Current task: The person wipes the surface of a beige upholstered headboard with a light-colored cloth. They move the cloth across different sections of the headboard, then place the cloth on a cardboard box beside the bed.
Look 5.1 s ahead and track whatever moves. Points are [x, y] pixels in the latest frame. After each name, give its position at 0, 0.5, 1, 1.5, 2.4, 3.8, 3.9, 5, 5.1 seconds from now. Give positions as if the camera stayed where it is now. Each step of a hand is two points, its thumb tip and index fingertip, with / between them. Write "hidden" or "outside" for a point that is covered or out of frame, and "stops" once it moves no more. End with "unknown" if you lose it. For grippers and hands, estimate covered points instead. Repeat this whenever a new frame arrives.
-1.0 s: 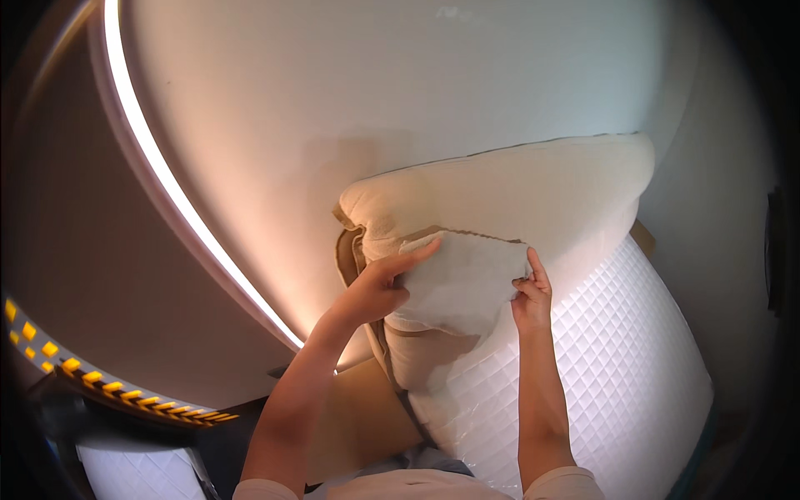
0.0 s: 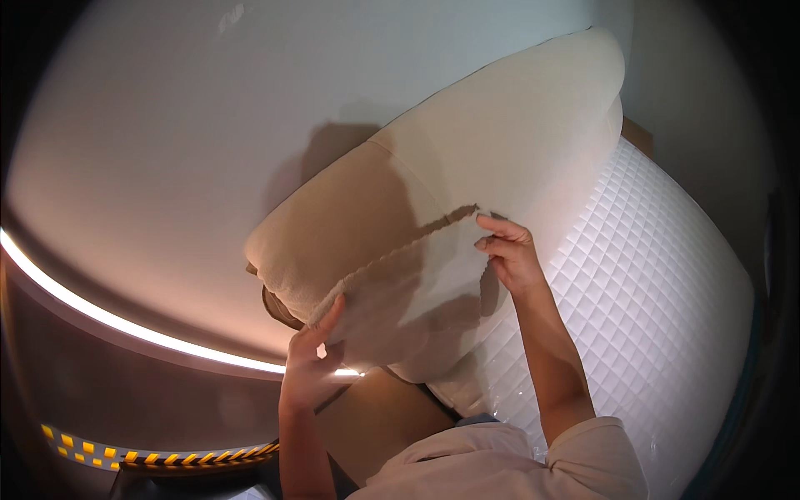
light-colored cleaning cloth: [406, 295] [332, 311] [351, 324] [373, 331] [324, 341] [368, 362] [372, 365] [378, 405] [375, 403]
left hand: [341, 351]/[345, 299] [282, 355]/[254, 303] [306, 372]/[286, 322] [314, 371]/[299, 322] [298, 355]/[274, 319] [345, 344]/[340, 325] [346, 349]/[341, 331] [362, 424]/[352, 404] [359, 418]/[351, 398]
right hand: [481, 246]/[478, 221] [385, 263]/[368, 215] [418, 288]/[403, 247] [449, 300]/[437, 263] [385, 351]/[363, 339] [411, 374]/[398, 366] [412, 372]/[399, 364] [399, 399]/[386, 377] [395, 394]/[380, 373]

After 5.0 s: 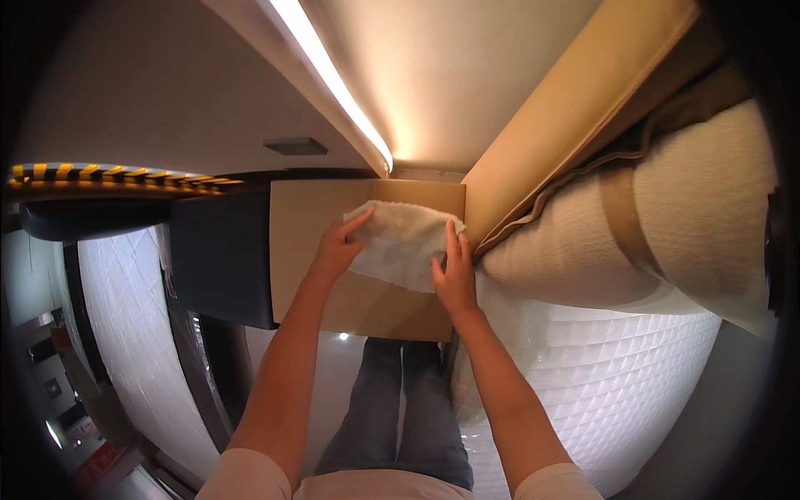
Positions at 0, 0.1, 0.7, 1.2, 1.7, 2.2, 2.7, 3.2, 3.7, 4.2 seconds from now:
light-colored cleaning cloth: [402, 244] [396, 234] [401, 230] [403, 233] [411, 227] [360, 223] [324, 260] [389, 285] [318, 274] [386, 326]
left hand: [356, 247]/[368, 212] [356, 233]/[370, 199] [362, 230]/[343, 214] [368, 221]/[363, 207] [383, 243]/[372, 210] [342, 239]/[309, 202] [309, 271]/[279, 238] [365, 305]/[347, 269] [298, 280]/[274, 250] [362, 339]/[350, 303]
right hand: [436, 261]/[452, 223] [431, 246]/[444, 207] [426, 256]/[452, 234] [434, 249]/[446, 215] [435, 245]/[461, 227] [387, 232]/[408, 203] [351, 275]/[358, 243] [413, 312]/[429, 286] [349, 285]/[351, 258] [411, 354]/[419, 328]

